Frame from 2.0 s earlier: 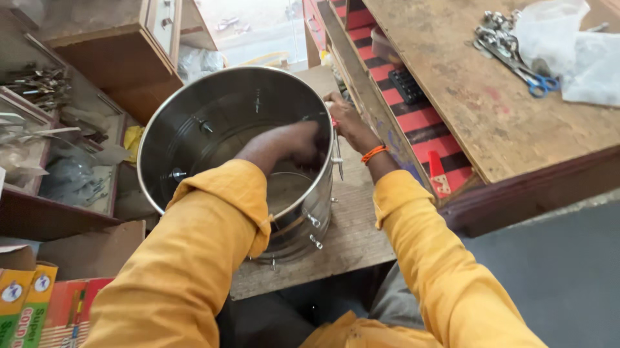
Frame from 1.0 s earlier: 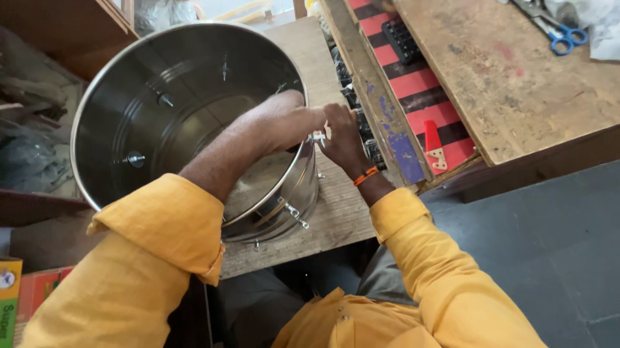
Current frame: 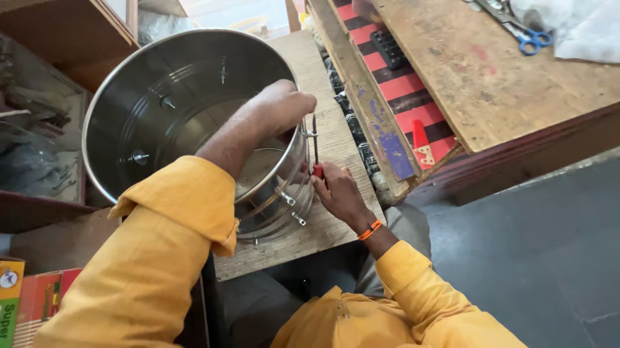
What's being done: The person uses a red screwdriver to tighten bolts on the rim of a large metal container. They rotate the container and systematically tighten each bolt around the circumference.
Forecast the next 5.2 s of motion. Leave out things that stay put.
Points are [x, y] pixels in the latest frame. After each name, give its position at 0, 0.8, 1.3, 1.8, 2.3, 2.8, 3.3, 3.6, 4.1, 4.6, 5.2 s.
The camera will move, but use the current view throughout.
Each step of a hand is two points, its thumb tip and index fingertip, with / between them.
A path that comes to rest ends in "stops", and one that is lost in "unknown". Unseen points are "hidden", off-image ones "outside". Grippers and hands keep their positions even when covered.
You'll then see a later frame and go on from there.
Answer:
large steel cylindrical container: [199, 133] [218, 158] [195, 164] [189, 142] [185, 142] [185, 140] [185, 137] [187, 133] [202, 145] [199, 145] [192, 141]
red-handled screwdriver: [317, 159] [363, 186] [431, 165] [355, 95] [323, 92] [323, 90] [297, 82] [301, 84] [307, 115] [318, 147] [313, 156]
left hand: [309, 102]/[301, 112] [236, 228]/[200, 207] [282, 129]/[263, 151] [289, 136]/[288, 134] [289, 137]/[288, 138] [288, 137]/[288, 136] [284, 138]/[283, 137] [286, 137]/[285, 137] [270, 61]/[270, 94] [316, 124]/[300, 134] [306, 113]/[301, 118]
right hand: [312, 177]/[317, 171] [376, 205]/[375, 191] [434, 160]/[440, 140] [358, 90]/[362, 64] [319, 88]/[322, 67] [317, 84]/[320, 63] [283, 52]/[281, 32] [286, 47]/[282, 42] [313, 105]/[299, 88] [315, 132]/[308, 116] [309, 170]/[313, 170]

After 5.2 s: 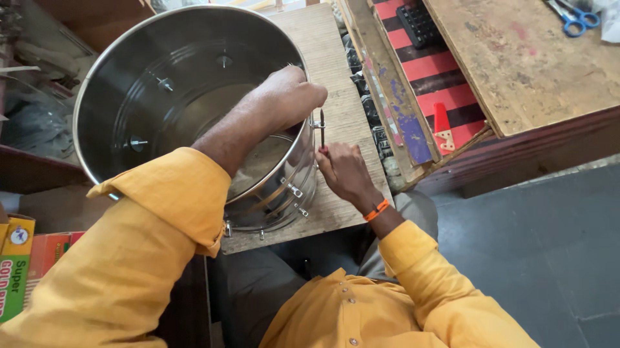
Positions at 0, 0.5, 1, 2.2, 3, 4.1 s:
large steel cylindrical container: [196, 118] [195, 125] [191, 132] [182, 131] [196, 122] [211, 118]
red-handled screwdriver: [323, 141] [323, 149] [328, 167] [320, 167] [319, 79] [318, 70]
left hand: [319, 95]/[313, 99] [317, 86]/[308, 97] [314, 79]/[305, 86] [305, 57]/[300, 81] [296, 53]/[297, 77] [318, 103]/[305, 104]
right hand: [317, 156]/[322, 156] [323, 168]/[323, 174] [334, 200]/[331, 221] [316, 216]/[320, 194] [298, 25]/[303, 29] outside/[300, 15]

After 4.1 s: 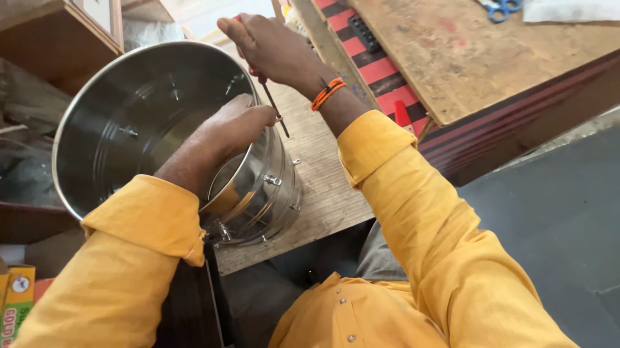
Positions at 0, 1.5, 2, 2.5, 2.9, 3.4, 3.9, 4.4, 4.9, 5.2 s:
large steel cylindrical container: [176, 143] [169, 157] [162, 156] [156, 144] [158, 146] [172, 157] [170, 149] [163, 142] [165, 147] [167, 161]
red-handled screwdriver: [265, 87] [316, 103] [289, 98] [255, 70] [260, 70] [275, 92] [273, 91] [290, 136] [293, 161] [298, 180]
left hand: [271, 115]/[263, 119] [249, 123]/[240, 115] [262, 139]/[260, 132] [257, 131]/[257, 132] [261, 131]/[264, 132] [246, 85]/[246, 96] [273, 107]/[262, 123] [268, 103]/[262, 117] [268, 98]/[261, 111] [267, 93]/[262, 103]
right hand: [221, 19]/[242, 44] [319, 92]/[330, 59] [284, 95]/[286, 62] [238, 37]/[238, 20] [239, 32]/[234, 23] [267, 63]/[259, 59] [273, 86]/[258, 68] [286, 140]/[283, 133] [291, 175]/[299, 179] [299, 197]/[302, 215]

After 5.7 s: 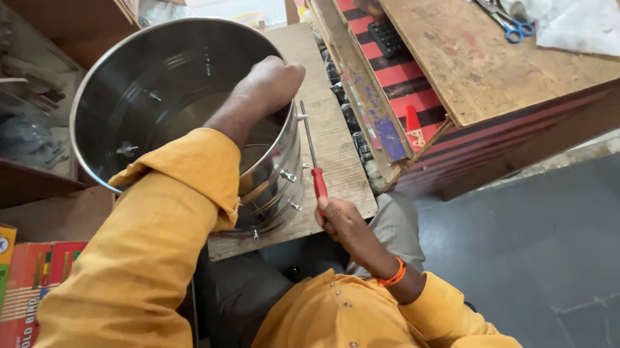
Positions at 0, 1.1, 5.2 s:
large steel cylindrical container: [188, 126] [180, 125] [197, 140]
red-handled screwdriver: [316, 166] [314, 114] [376, 71]
left hand: [297, 71]/[288, 83] [294, 78]/[290, 86] [246, 189]/[209, 193]
right hand: [324, 202]/[324, 226] [297, 130]/[311, 112] [438, 51]/[414, 61]

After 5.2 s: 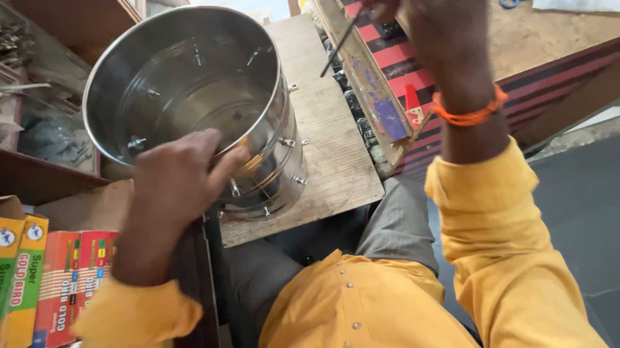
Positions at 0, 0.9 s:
left hand: [242, 151]/[209, 157] [263, 67]/[251, 65]
right hand: outside/[389, 9] outside

